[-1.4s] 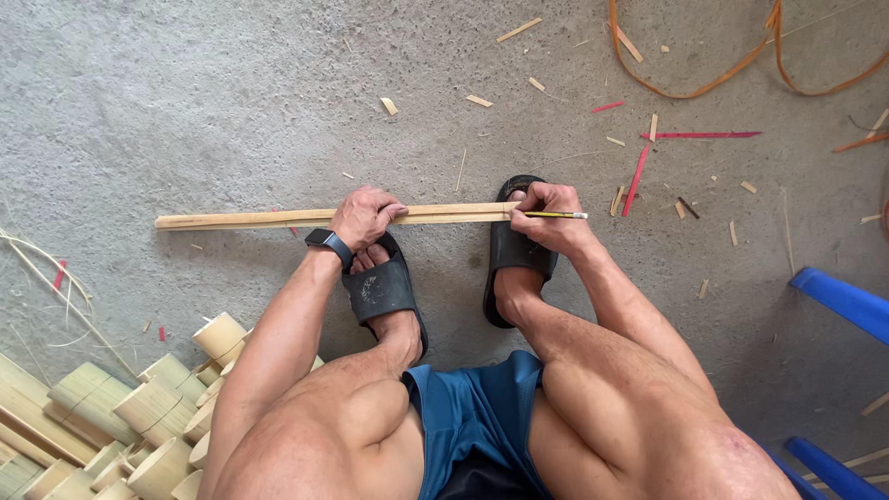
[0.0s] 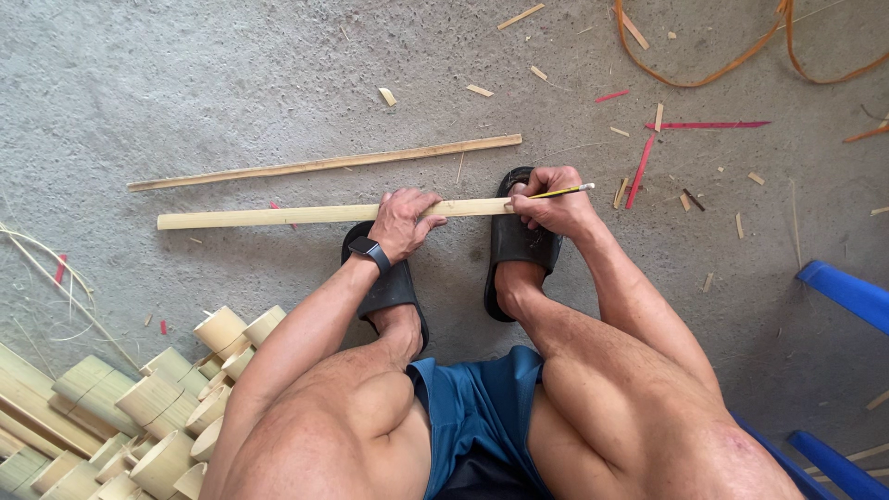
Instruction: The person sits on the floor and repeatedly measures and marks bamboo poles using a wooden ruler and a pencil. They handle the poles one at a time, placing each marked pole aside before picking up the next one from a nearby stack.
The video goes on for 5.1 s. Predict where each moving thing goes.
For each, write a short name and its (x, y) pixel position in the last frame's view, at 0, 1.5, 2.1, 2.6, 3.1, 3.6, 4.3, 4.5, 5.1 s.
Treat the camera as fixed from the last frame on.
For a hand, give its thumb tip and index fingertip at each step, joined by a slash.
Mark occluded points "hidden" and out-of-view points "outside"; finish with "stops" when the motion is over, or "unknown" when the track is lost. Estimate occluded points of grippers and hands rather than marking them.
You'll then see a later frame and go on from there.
yellow and black pencil: (553, 193) (616, 43) (816, 19) outside outside outside (864, 144) (878, 126) outside
looped orange strap: (782, 25) (782, 25) (799, 19) hidden hidden hidden hidden hidden hidden
left hand: (445, 221)/(439, 202) (81, 382)/(22, 357) (369, 115)/(352, 63) (431, 56)/outside (438, 59)/(427, 8) (442, 53)/outside outside outside outside
right hand: (514, 199)/(525, 203) (592, 37)/(590, 67) (781, 42)/(795, 41) outside outside outside (845, 114)/(811, 152) (856, 97)/(826, 141) outside/(874, 82)

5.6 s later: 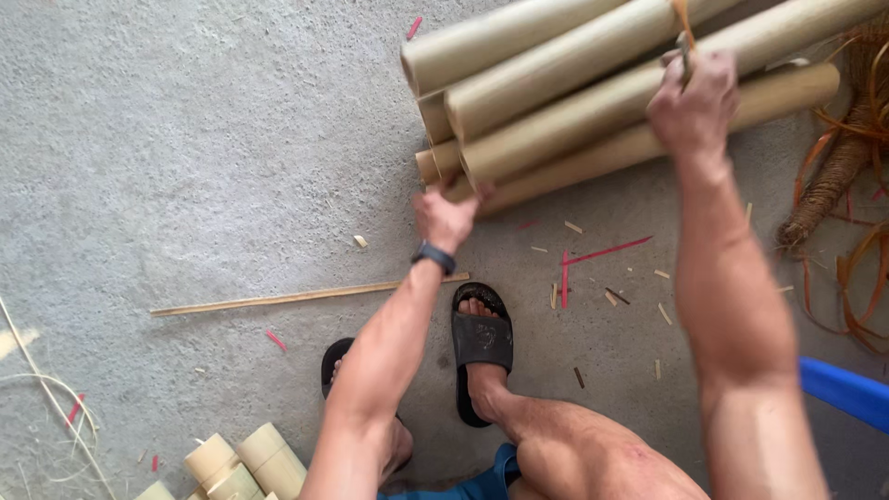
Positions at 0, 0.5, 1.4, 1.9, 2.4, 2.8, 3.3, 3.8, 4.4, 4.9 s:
yellow and black pencil: (685, 58) (501, 272) (437, 310) (569, 298) (519, 293) (465, 297) (478, 307) (460, 314) (444, 310) (440, 309)
thin wooden ruler stick: (311, 294) (311, 294) (302, 352) (372, 322) (213, 317) (229, 360) (271, 340) (281, 330) (260, 340) (288, 318)
tied bundle of bamboo poles: (639, 90) (470, 171) stops
thick tan bamboo pole: (667, 86) (547, 119) (353, 251) (106, 267) (269, 313) (341, 311) (338, 320) (347, 320) (354, 317) (353, 307)
yellowish bamboo pole: (646, 143) (525, 170) stops
left hand: (483, 180)/(446, 174) (335, 187)/(314, 169) (335, 277)/(336, 234) (144, 243)/(57, 205) (266, 300)/(278, 289) (294, 323)/(301, 332) (195, 322)/(175, 323) (198, 317)/(174, 317) (375, 338)/(379, 327) (400, 326)/(406, 264)
right hand: (675, 78)/(664, 88) (492, 279)/(497, 273) (454, 306)/(445, 293) (551, 307)/(555, 291) (498, 297)/(495, 274) (451, 306)/(445, 291) (463, 312)/(456, 296) (449, 316)/(439, 302) (437, 314)/(433, 304) (439, 309)/(427, 300)

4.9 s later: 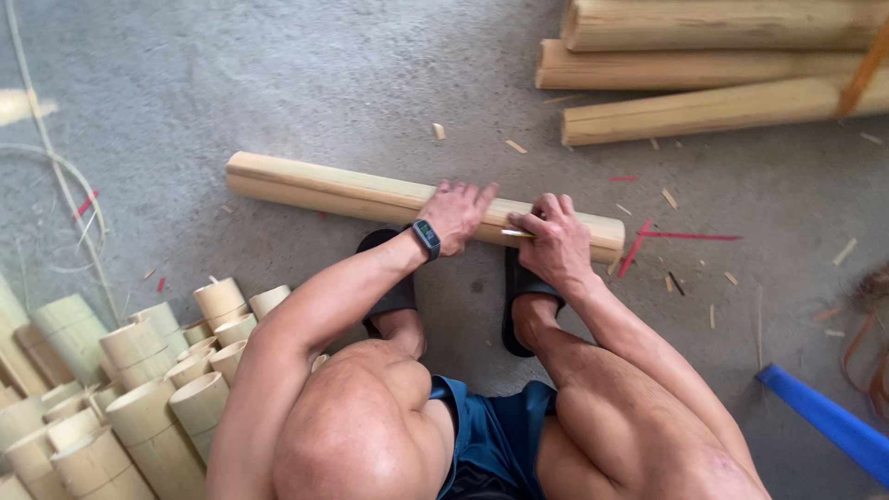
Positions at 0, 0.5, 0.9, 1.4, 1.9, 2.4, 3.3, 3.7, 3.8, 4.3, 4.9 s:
yellow and black pencil: (520, 233) (577, 221) (567, 220) (565, 219) (561, 221) (562, 221) (563, 213) stops
thin wooden ruler stick: (389, 189) (354, 203) (349, 209) (348, 208) (341, 172) stops
thick tan bamboo pole: (424, 207) (388, 211) (380, 212) stops
left hand: (462, 242)/(490, 180) (394, 242)/(415, 194) (396, 246)/(415, 198) (411, 247)/(421, 200) (439, 245)/(445, 201) (437, 250)/(448, 202) (442, 250)/(444, 204) (443, 250)/(444, 207) (445, 250)/(443, 205) (448, 255)/(448, 202) (451, 252)/(450, 201)
right hand: (518, 234)/(510, 221) (562, 207)/(546, 218) (529, 222)/(537, 224) (529, 220)/(540, 225) (525, 218)/(534, 223) (526, 223)/(536, 227) (525, 217)/(536, 220) stops

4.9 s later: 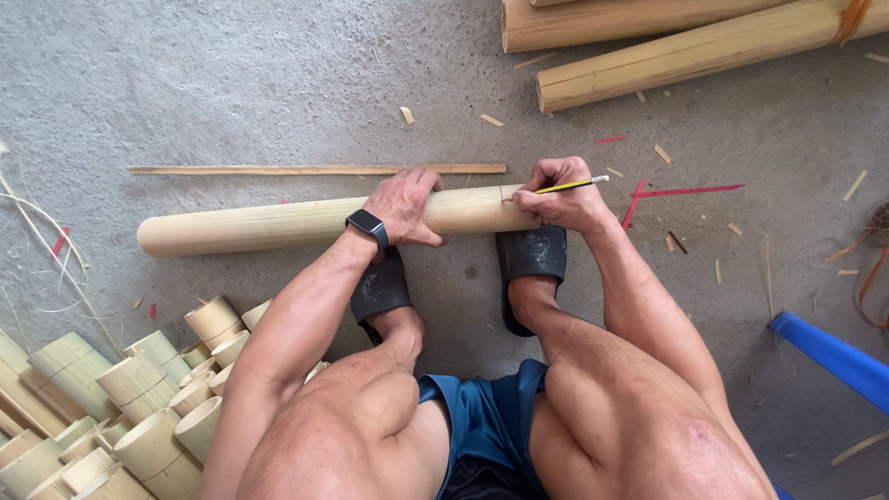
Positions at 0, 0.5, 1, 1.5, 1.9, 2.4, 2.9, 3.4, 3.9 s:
yellow and black pencil: (557, 187) (555, 187) (606, 183) (620, 187) (686, 100) (578, 140) (483, 175) (573, 218) (619, 168)
thin wooden ruler stick: (318, 169) (318, 169) (318, 169) (318, 169) (318, 169) (318, 169) (329, 164) (401, 210) (430, 137)
thick tan bamboo pole: (347, 222) (346, 216) (306, 209) (123, 268) (114, 286) (119, 262) stops
yellowish bamboo pole: (722, 49) (722, 49) (722, 49) (722, 49) (701, 65) (595, 80) (383, 119) (404, 159) (401, 163)
left hand: (441, 240)/(436, 186) (440, 232)/(439, 183) (384, 231)/(403, 171) (206, 269)/(194, 228) (239, 271)/(240, 241) (412, 190)/(387, 98) (283, 172)/(292, 126) (353, 176)/(354, 127) (262, 131)/(241, 121)
right hand: (518, 197)/(531, 200) (516, 199)/(526, 201) (562, 177)/(573, 184) (593, 164)/(586, 178) (652, 80)/(655, 105) (465, 138)/(461, 150) (495, 187)/(495, 165) (575, 233)/(565, 210) (605, 173)/(602, 154)

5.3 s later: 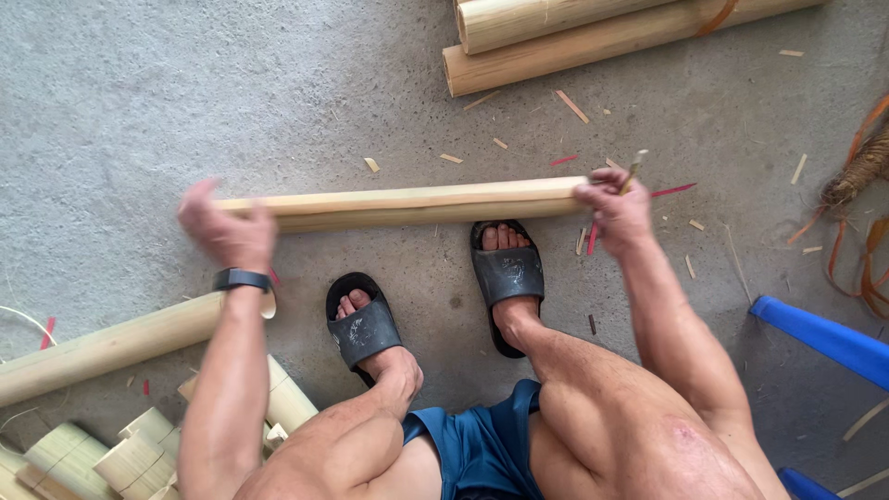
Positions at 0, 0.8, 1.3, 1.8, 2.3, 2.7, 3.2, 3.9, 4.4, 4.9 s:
yellow and black pencil: (629, 175) (521, 204) stops
thin wooden ruler stick: (403, 196) (306, 233) (302, 231) (293, 205) stops
yellowish bamboo pole: (410, 210) (324, 239) (320, 238) (316, 236) (320, 241) stops
left hand: (264, 202)/(234, 183) (403, 248)/(405, 214) (402, 247)/(403, 210) (408, 217)/(402, 194) (416, 253)/(417, 217) (419, 254)/(415, 219) (428, 256)/(416, 223) (425, 257)/(417, 216) (428, 254)/(417, 220) (430, 250)/(420, 219)
right hand: (576, 191)/(591, 178) (486, 216)/(492, 215) (484, 213)/(494, 214) (486, 216)/(495, 216) (488, 220)/(496, 220) (487, 221)/(496, 221) (486, 226)/(496, 225) (486, 214)/(495, 215) (488, 223)/(496, 223) (486, 225)/(495, 225)

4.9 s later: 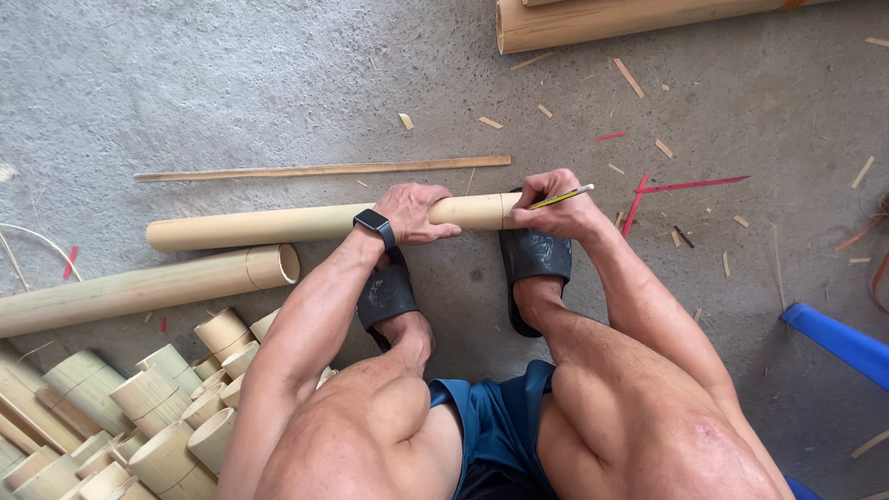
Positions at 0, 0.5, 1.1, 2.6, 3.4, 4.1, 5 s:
yellow and black pencil: (553, 200) (571, 177) (542, 206) (681, 12) (546, 149) (579, 196) (517, 205)
thin wooden ruler stick: (324, 169) (324, 169) (324, 169) (324, 169) (386, 170) (399, 174) (388, 190)
yellowish bamboo pole: (351, 222) (210, 245) outside (78, 385) stops
pale cream bamboo pole: hidden hidden hidden outside (383, 209) (423, 200) (426, 209)
left hand: (456, 233)/(447, 199) (382, 223)/(402, 176) (179, 339)/(169, 286) (427, 196)/(426, 142) (288, 220)/(288, 181) (256, 164)/(223, 159) (231, 179)/(213, 169)
right hand: (517, 212)/(526, 212) (528, 171)/(531, 178) (507, 207)/(509, 210) (636, 1)/(623, 12) (570, 164)/(563, 153) (564, 207)/(561, 190) (505, 215)/(510, 205)

